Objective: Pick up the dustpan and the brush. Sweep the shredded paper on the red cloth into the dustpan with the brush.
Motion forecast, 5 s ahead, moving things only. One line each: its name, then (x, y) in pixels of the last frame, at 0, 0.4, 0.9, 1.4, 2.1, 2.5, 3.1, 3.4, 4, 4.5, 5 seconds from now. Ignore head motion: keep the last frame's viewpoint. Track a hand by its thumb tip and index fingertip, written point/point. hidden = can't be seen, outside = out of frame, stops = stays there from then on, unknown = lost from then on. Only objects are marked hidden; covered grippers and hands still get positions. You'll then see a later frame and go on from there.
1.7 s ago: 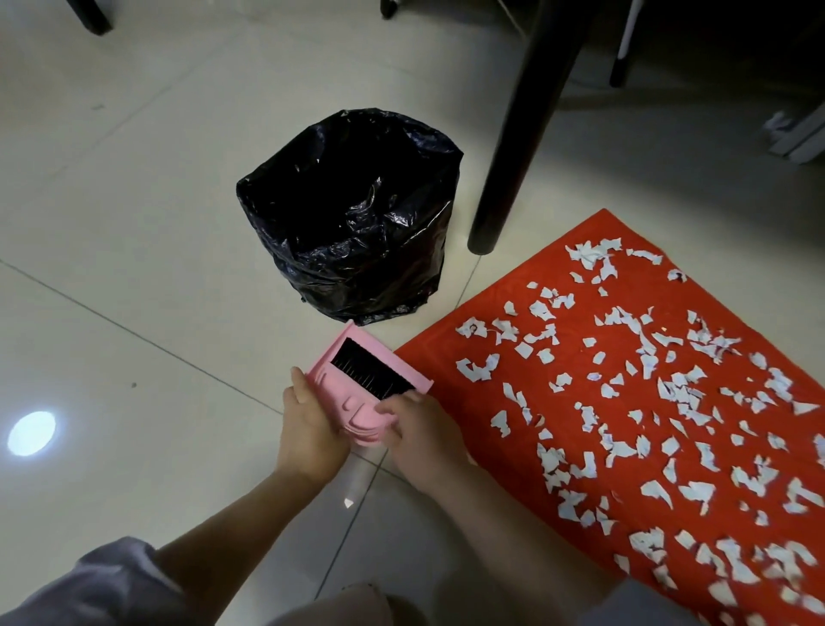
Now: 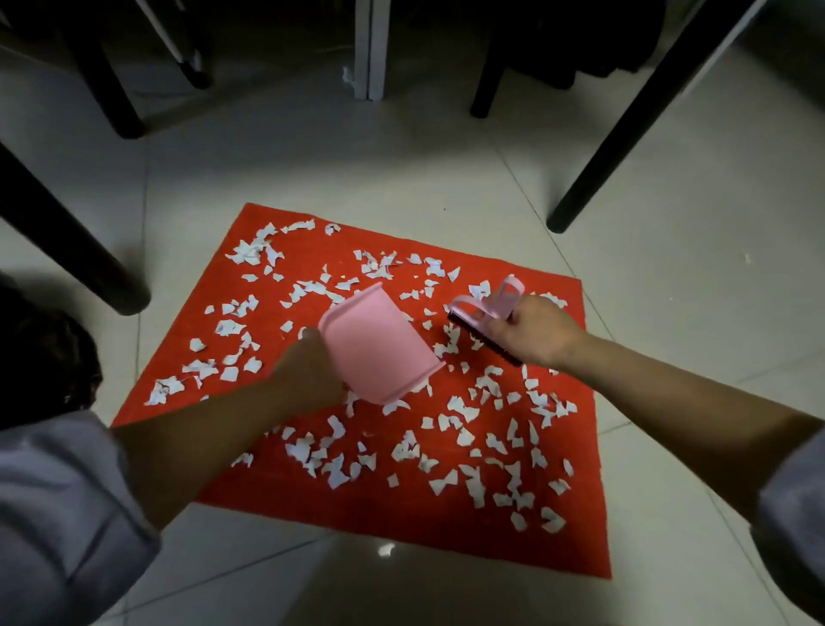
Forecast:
pink dustpan: (376, 346) (430, 372) (435, 383) (464, 392) (467, 397) (460, 397) (472, 402) (469, 402) (463, 397) (448, 388) (432, 374)
pink hand brush with black bristles: (490, 325) (567, 390) (595, 442) (591, 437) (576, 447) (588, 505) (569, 501) (564, 454) (548, 491) (523, 480) (500, 481)
white shredded paper: (380, 374) (380, 374) (380, 374) (380, 374) (380, 374) (506, 473) (490, 467) (481, 459) (482, 451) (464, 445) (455, 427)
left hand: (355, 394)/(335, 352) (422, 422)/(406, 392) (425, 447)/(425, 423) (458, 446)/(458, 408) (462, 450)/(463, 417) (457, 454)/(451, 422) (464, 457)/(466, 430) (464, 457)/(466, 430) (459, 454)/(457, 422) (447, 446)/(443, 414) (433, 434)/(428, 410)
right hand: (477, 312)/(497, 334) (561, 363)/(570, 390) (596, 416)/(593, 423) (597, 413)/(592, 437) (585, 442)/(578, 434) (586, 498)/(578, 483) (568, 490)/(556, 477) (568, 442)/(559, 435) (542, 479)/(539, 471) (517, 466)/(508, 458) (494, 464)/(489, 462)

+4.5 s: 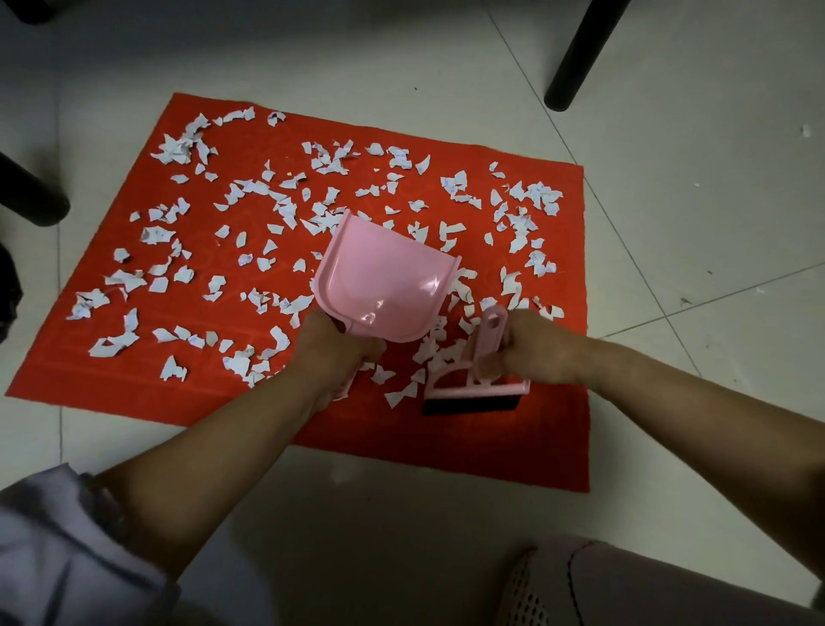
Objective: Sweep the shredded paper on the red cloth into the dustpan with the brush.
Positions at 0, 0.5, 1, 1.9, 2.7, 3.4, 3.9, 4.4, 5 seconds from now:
pink dustpan: (384, 280) (365, 264) (348, 259) (388, 237) (415, 243) (423, 231) (416, 227) (434, 233) (436, 225)
pink hand brush with black bristles: (478, 383) (449, 385) (429, 373) (452, 336) (481, 312) (516, 315) (540, 254) (574, 272) (571, 255)
white shredded paper: (433, 358) (421, 339) (412, 328) (412, 322) (427, 325) (447, 322) (449, 315) (457, 319) (461, 313)
left hand: (385, 348)/(379, 311) (369, 335)/(363, 308) (356, 330)/(347, 301) (399, 289)/(367, 270) (417, 301)/(394, 274) (430, 298)/(413, 269) (429, 292)/(414, 264) (442, 284)/(427, 260) (441, 282)/(427, 264)
right hand: (470, 368)/(463, 361) (441, 366)/(437, 365) (421, 356)/(423, 356) (465, 320)/(454, 317) (509, 296)/(491, 297) (518, 297)/(511, 295) (544, 231)/(536, 232) (573, 242)/(587, 257) (578, 231)/(581, 245)

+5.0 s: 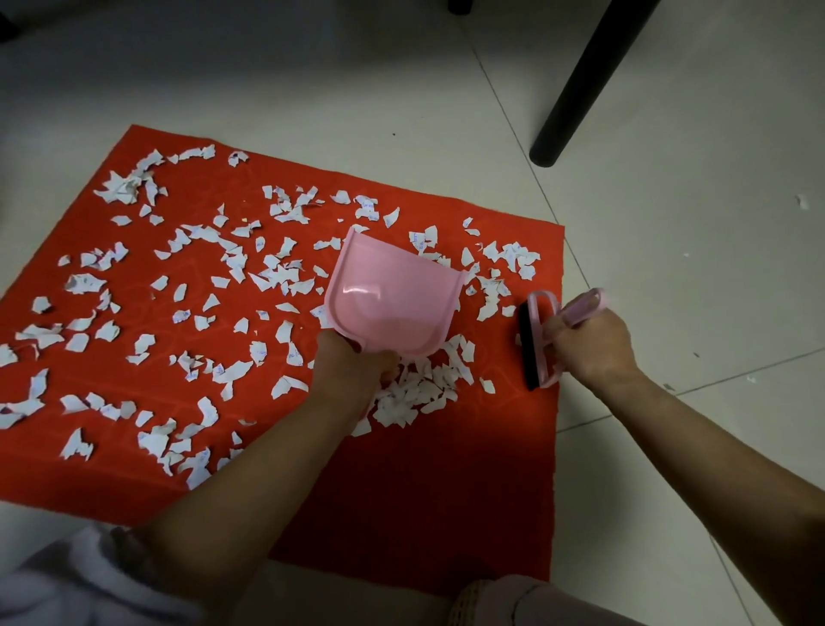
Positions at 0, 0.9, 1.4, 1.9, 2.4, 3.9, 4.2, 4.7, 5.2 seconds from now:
pink dustpan: (391, 296) (414, 293) (396, 294) (390, 287) (410, 289) (403, 268) (417, 258) (416, 249) (405, 237)
pink hand brush with black bristles: (540, 337) (547, 330) (518, 348) (502, 349) (544, 339) (537, 308) (558, 266) (544, 245) (546, 234)
left hand: (391, 362)/(379, 338) (417, 362)/(401, 324) (399, 358)/(385, 333) (394, 353)/(377, 327) (412, 356)/(400, 324) (407, 331)/(402, 314) (415, 318)/(416, 298) (412, 304)/(401, 300) (409, 297)/(387, 276)
right hand: (549, 312)/(553, 326) (562, 297)/(563, 319) (528, 318)/(529, 333) (507, 326)/(515, 343) (553, 312)/(561, 330) (553, 286)/(551, 304) (571, 240)/(573, 257) (555, 214)/(558, 222) (563, 200)/(555, 220)

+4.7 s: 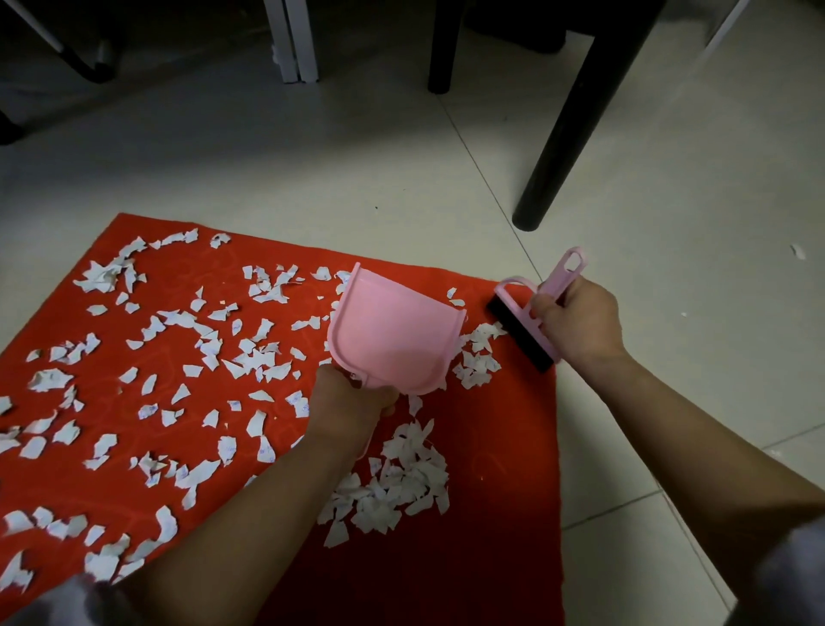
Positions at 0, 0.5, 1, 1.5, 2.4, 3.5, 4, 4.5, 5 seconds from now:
pink dustpan: (393, 332) (383, 319) (382, 315) (379, 314) (355, 314) (367, 324) (384, 325) (392, 326) (392, 328)
pink hand brush with black bristles: (530, 320) (530, 309) (530, 312) (517, 312) (469, 323) (499, 330) (544, 305) (505, 304) (497, 311)
white shredded paper: (400, 480) (398, 479) (398, 479) (397, 480) (395, 476) (404, 465) stops
left hand: (391, 392)/(380, 387) (388, 383)/(365, 359) (390, 378)/(368, 352) (388, 376)/(365, 353) (368, 371)/(343, 353) (379, 381)/(353, 355) (391, 383)/(367, 357) (396, 386)/(384, 362) (397, 389)/(387, 368)
right hand: (538, 289)/(542, 295) (544, 275)/(539, 294) (538, 279)/(536, 287) (523, 272)/(521, 279) (471, 301)/(473, 311) (516, 307)/(506, 312) (556, 291)/(548, 291) (530, 289)/(518, 282) (517, 293)/(508, 285)

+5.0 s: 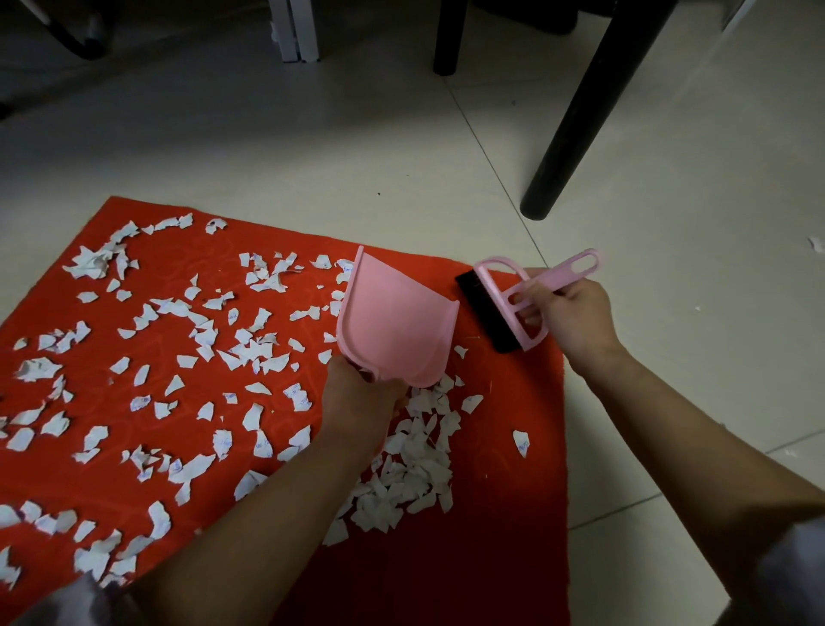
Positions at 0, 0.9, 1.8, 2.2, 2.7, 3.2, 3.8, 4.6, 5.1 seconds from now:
pink dustpan: (394, 320) (357, 328) (350, 344) (339, 345) (318, 314) (317, 289) (312, 293) (302, 314) (288, 322)
pink hand brush with black bristles: (505, 303) (475, 341) (530, 406) (490, 391) (456, 380) (419, 373) (435, 358) (399, 420) (413, 446)
white shredded paper: (410, 465) (406, 462) (409, 466) (400, 473) (394, 458) (384, 454) (376, 457) (355, 477) (356, 474)
left hand: (399, 383)/(388, 362) (364, 396)/(348, 369) (360, 415)/(338, 379) (345, 421)/(322, 385) (315, 380)/(299, 340) (308, 341)/(302, 312) (301, 351)/(296, 320) (288, 364)/(279, 334) (275, 376)/(271, 346)
right hand: (526, 285)/(517, 276) (486, 313)/(478, 318) (541, 373)/(539, 403) (500, 360)/(504, 383) (450, 360)/(462, 377) (430, 334)/(433, 366) (441, 329)/(445, 344) (414, 404)/(414, 404) (424, 421)/(425, 439)

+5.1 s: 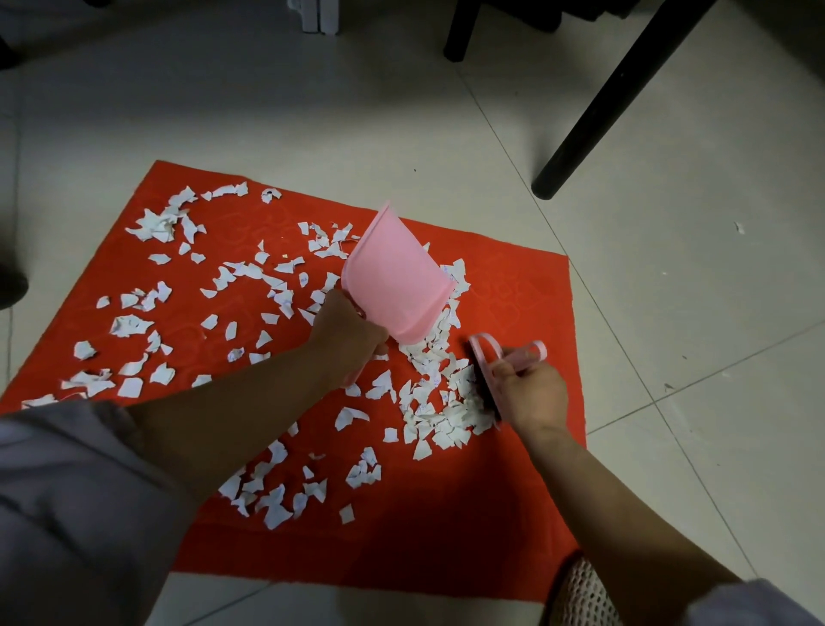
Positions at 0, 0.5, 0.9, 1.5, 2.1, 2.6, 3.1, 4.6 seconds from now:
pink dustpan: (394, 278) (400, 290) (389, 286) (388, 285) (382, 285) (386, 286) (373, 287) (362, 278)
pink hand brush with black bristles: (490, 376) (494, 391) (505, 382) (485, 409) (502, 383) (469, 376) (501, 369) (420, 396)
white shredded paper: (443, 400) (437, 399) (432, 396) (424, 394) (415, 390) (413, 389) (412, 389) (385, 397)
left hand: (387, 321)/(376, 298) (391, 335)/(376, 304) (380, 338)/(365, 307) (381, 330)/(366, 303) (375, 333)/(361, 299) (376, 335)/(361, 302) (364, 336)/(346, 298) (350, 325)/(335, 291)
right hand: (501, 354)/(497, 370) (499, 365)/(498, 391) (522, 358)/(512, 373) (496, 385)/(493, 406) (513, 353)/(508, 374) (484, 360)/(477, 359) (514, 343)/(504, 369) (442, 384)/(433, 376)

